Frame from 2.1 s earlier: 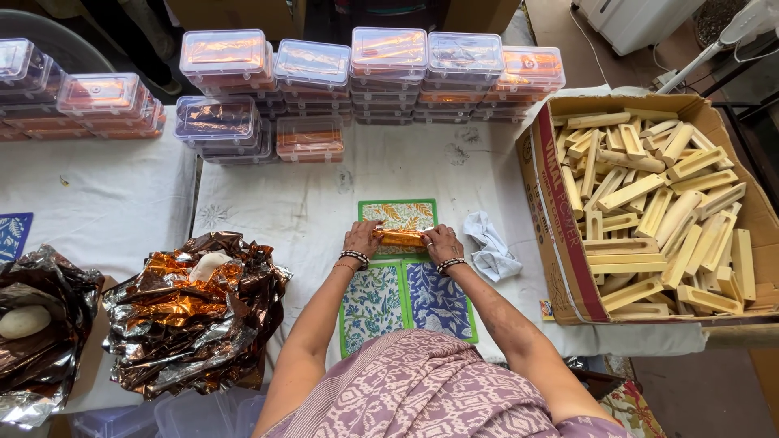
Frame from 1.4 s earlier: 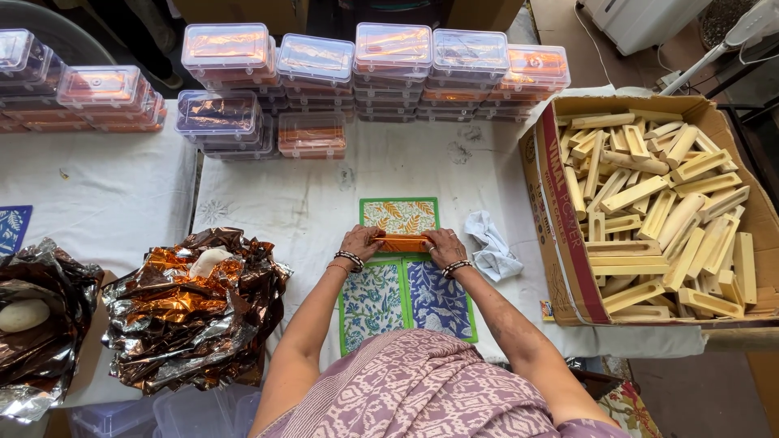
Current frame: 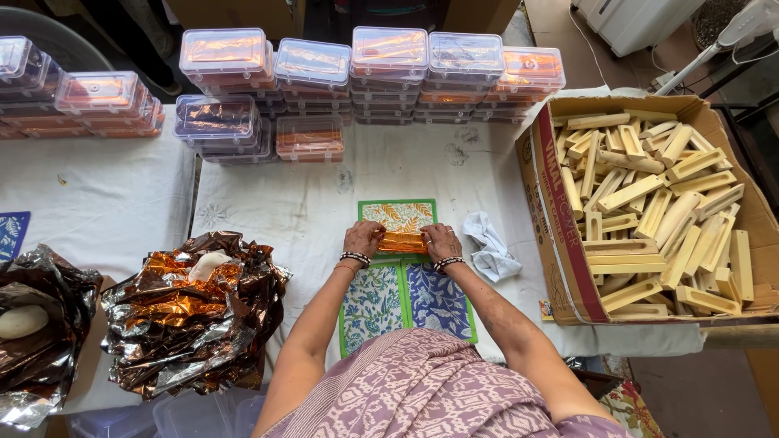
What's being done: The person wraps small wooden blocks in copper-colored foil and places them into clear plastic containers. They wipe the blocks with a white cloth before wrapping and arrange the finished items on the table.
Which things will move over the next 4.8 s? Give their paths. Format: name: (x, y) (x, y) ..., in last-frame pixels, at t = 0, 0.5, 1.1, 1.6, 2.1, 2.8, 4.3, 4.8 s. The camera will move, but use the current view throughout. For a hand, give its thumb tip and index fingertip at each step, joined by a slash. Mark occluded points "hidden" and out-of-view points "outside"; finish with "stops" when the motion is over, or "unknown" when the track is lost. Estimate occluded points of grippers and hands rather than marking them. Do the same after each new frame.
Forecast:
copper foil-wrapped block: (402, 242) (402, 234) (402, 215) (402, 219) (407, 224) (503, 190) (511, 195) (511, 195)
left hand: (382, 236)/(383, 226) (380, 239)/(383, 226) (383, 221)/(379, 202) (374, 214)/(369, 201) (378, 215)/(375, 213) (369, 265)/(368, 259) (360, 258)/(362, 252) (367, 261)/(368, 255)
right hand: (424, 234)/(421, 229) (424, 242)/(422, 225) (435, 212)/(426, 210) (427, 232)/(422, 213) (431, 240)/(427, 215) (514, 206)/(509, 209) (547, 230)/(544, 222) (643, 226)/(639, 221)

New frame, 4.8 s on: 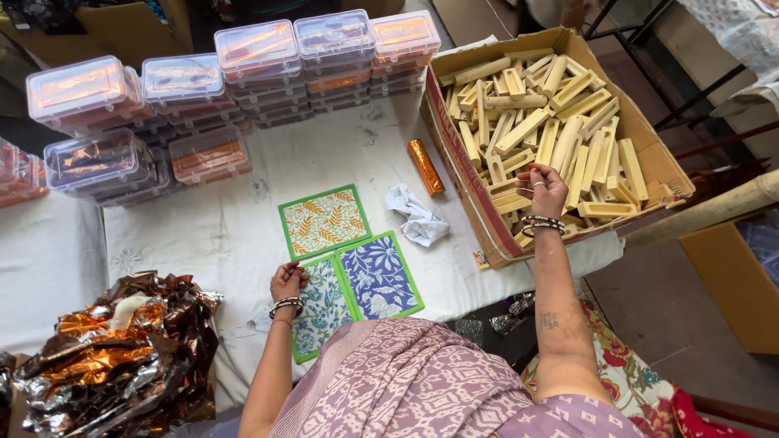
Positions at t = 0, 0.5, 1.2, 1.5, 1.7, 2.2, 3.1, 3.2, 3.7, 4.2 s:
white cloth: (416, 215) (416, 215) (416, 215) (416, 215) (416, 215) (416, 215) (416, 215) (416, 215) (416, 205) (405, 203)
grooved wooden block: hidden hidden (489, 100) (489, 102) (490, 109) (490, 110) (333, 226) stops
grooved wooden block: hidden hidden hidden hidden hidden (487, 118) (347, 236) (347, 236) (345, 234) (333, 231)
left hand: (298, 268)/(298, 261) (301, 275)/(301, 267) (301, 275)/(302, 270) (301, 274)/(301, 270) (300, 275)/(302, 270) (301, 276)/(302, 271) (300, 281)/(301, 275) (300, 280)/(300, 274) (333, 248)/(335, 225) (340, 245)/(336, 253)
right hand: (535, 168)/(531, 164) (504, 157)/(499, 155) (485, 129)/(498, 113) (494, 131)/(503, 112) (493, 134)/(500, 116) (480, 131)/(497, 120) (377, 215)/(374, 203) (389, 215)/(385, 203) (408, 234)/(407, 217) (400, 208)/(399, 201)

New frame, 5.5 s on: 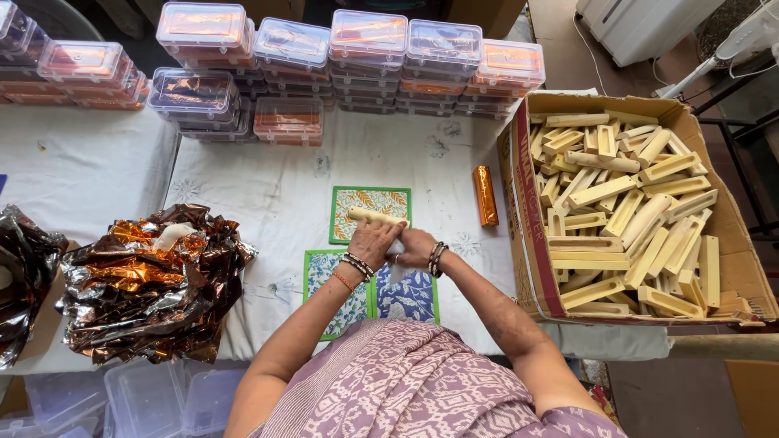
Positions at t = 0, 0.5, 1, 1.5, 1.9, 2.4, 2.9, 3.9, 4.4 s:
white cloth: (397, 254) (425, 240) (431, 252) (431, 251) (411, 221) (422, 193) (411, 250) (410, 264) (429, 211)
grooved wooden block: (377, 218) (377, 218) (377, 218) (385, 226) (395, 219) (401, 223) (396, 217) (353, 222) (353, 222)
grooved wooden block: (385, 247) (382, 230) (375, 208) (386, 219) (406, 217) (410, 227) (405, 214) (397, 267) (398, 232)
left hand: (394, 252)/(405, 220) (359, 241)/(365, 229) (363, 222)/(366, 207) (367, 232)/(363, 221) (405, 252)/(400, 235) (414, 257)/(408, 233) (408, 246)/(401, 232) (399, 274)/(406, 250) (397, 238)/(397, 246)
right hand: (388, 254)/(396, 245) (415, 252)/(422, 239) (423, 261)/(427, 233) (432, 256)/(429, 233) (420, 221)/(429, 209) (419, 191)/(425, 182) (417, 221)/(409, 229) (410, 278)/(403, 256) (417, 214)/(430, 206)

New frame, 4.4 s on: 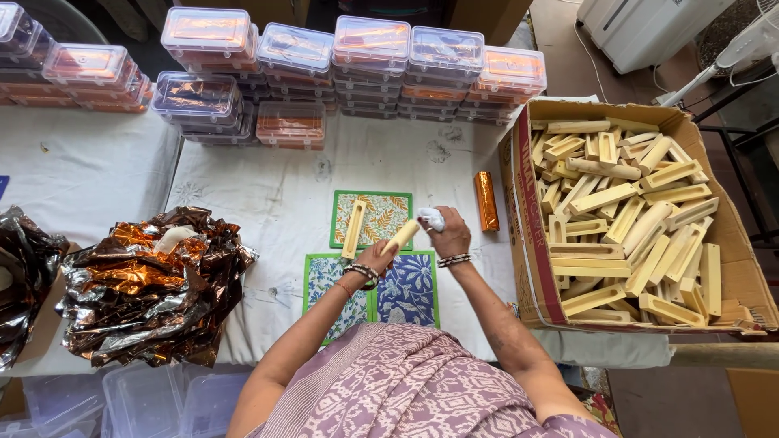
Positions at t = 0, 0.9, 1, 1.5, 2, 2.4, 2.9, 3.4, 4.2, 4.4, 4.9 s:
white cloth: (431, 219) (418, 242) (412, 236) (412, 254) (404, 243) (435, 230) (449, 241) (463, 251) stops
grooved wooden block: (354, 229) (354, 229) (354, 229) (354, 229) (354, 229) (354, 229) (358, 223) (420, 215) (414, 240) (410, 247) (384, 257)
grooved wooden block: (399, 238) (401, 219) (405, 216) (389, 266) (420, 243) (410, 255) (367, 224) (415, 212) (408, 240) (405, 246) (384, 253)
left hand: (399, 245)/(398, 252) (400, 226)/(403, 221) (403, 229)/(401, 220) (395, 280)/(387, 266) (407, 273)/(404, 263) (406, 280)/(400, 265) (365, 248)/(347, 235) (413, 237)/(413, 234) (394, 259)/(383, 235) (397, 257)/(384, 224) (377, 264)/(379, 248)
right hand: (418, 221)/(431, 213) (429, 213)/(415, 222) (404, 228)/(405, 218) (407, 266)/(407, 252) (402, 240)/(413, 229) (432, 223)/(439, 229) (438, 250)/(457, 230) (425, 220)/(420, 215) (407, 253)/(412, 235) (407, 253)/(411, 236) (398, 262)/(396, 246)

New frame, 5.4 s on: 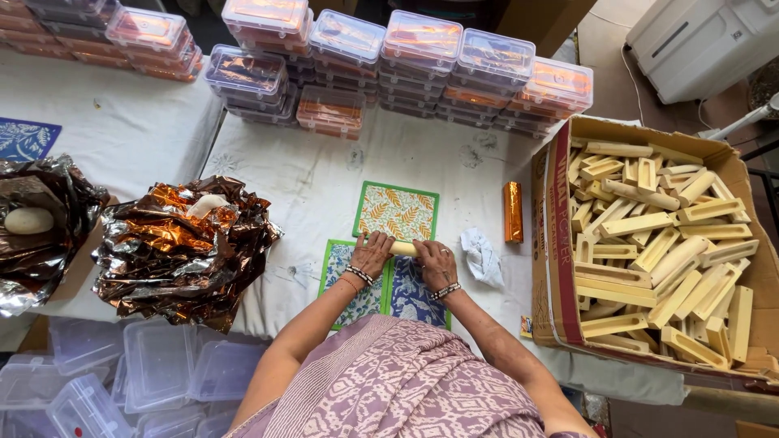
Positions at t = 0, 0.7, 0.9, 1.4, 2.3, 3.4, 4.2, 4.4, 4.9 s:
copper and silver foil sheet: hidden hidden hidden hidden (148, 220) (390, 185) (399, 208) (400, 198) (380, 199)
left hand: (390, 255)/(393, 238) (316, 216)/(308, 204) (241, 213)/(229, 201) (221, 227)/(213, 221) (169, 224)/(156, 226) (368, 203)/(368, 196) (376, 218)/(386, 194) (377, 200)/(381, 194) (359, 228)/(370, 214)

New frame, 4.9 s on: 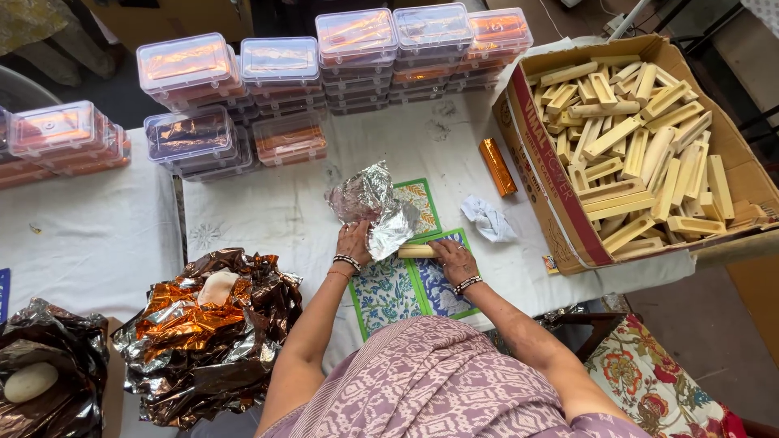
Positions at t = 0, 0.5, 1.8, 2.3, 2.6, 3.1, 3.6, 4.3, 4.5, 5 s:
grooved wooden block: (416, 254) (447, 211) (404, 223) (398, 238) (398, 237) (401, 226) (401, 225) hidden hidden hidden
grooved wooden block: (416, 248) (449, 208) (404, 219) (398, 234) (397, 233) (400, 222) (401, 221) hidden hidden hidden
copper and silver foil sheet: (374, 209) (379, 215) (400, 207) (399, 205) stops
left hand: (366, 245)/(370, 227) (388, 249)/(398, 242) (382, 237)/(372, 211) (396, 251)/(389, 227) (388, 248)/(386, 246) (383, 222)/(383, 221) (378, 217)/(380, 211) (386, 227)/(389, 220) stops
right hand: (440, 258)/(429, 241) (462, 226)/(460, 205) (428, 230)/(419, 215) (414, 243)/(405, 226) (413, 241)/(405, 225) (415, 231)/(410, 217) (419, 222)/(416, 217) (427, 210)/(429, 203) (412, 233)/(409, 220) (414, 225)/(407, 219)

